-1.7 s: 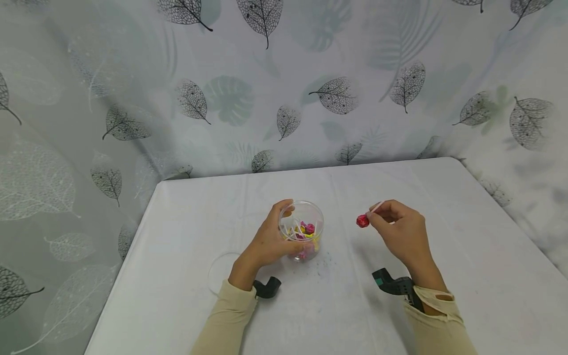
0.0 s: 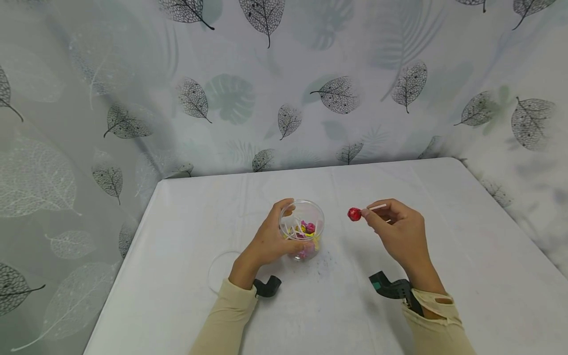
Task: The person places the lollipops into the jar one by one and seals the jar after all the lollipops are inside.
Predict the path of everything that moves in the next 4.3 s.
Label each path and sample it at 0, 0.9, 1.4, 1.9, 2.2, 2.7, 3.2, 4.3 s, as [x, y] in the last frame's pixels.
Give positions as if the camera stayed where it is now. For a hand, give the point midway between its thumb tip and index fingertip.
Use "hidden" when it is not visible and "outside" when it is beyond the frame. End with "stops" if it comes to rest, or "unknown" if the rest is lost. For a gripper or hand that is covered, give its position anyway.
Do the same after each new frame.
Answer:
red lollipop with white stick: [357, 213] [352, 213] [351, 213] [349, 214] [349, 214] [346, 211] [343, 208] [331, 212]
right hand: [368, 210] [363, 210] [361, 211] [360, 211] [360, 210] [356, 209] [353, 206] [341, 210]

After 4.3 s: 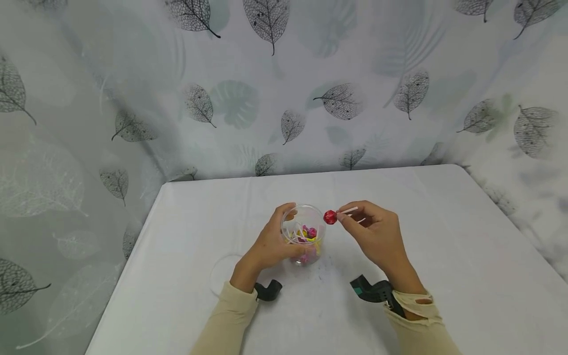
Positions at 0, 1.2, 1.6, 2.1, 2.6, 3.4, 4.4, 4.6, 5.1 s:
red lollipop with white stick: [333, 216] [318, 226] [315, 228] [313, 230] [314, 235] [314, 235] [314, 235] [314, 235] hidden
clear round plastic jar lid: [228, 276] [228, 276] [228, 276] [228, 276] [228, 276] [228, 276] [248, 243] [262, 224] [300, 220]
left hand: [306, 226] [305, 226] [305, 227] [304, 226] [305, 226] [274, 217] [262, 238] [271, 221] [302, 216]
right hand: [343, 214] [326, 225] [324, 227] [322, 228] [320, 228] [325, 224] [325, 223] [324, 223] [315, 226]

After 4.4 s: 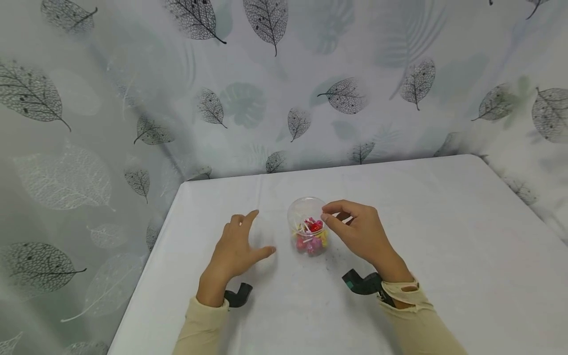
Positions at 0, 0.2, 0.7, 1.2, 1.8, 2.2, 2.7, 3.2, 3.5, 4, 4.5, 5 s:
clear round plastic jar lid: [255, 235] [266, 216] [299, 210] [305, 210] [307, 214] [306, 214] [306, 214] [303, 216] stops
left hand: [268, 230] [275, 213] [302, 207] [304, 210] [306, 215] [305, 214] [304, 215] [306, 219] stops
right hand: [326, 214] [326, 215] [316, 217] [320, 216] [321, 218] [321, 217] [316, 214] [306, 216] [305, 217] [300, 217] stops

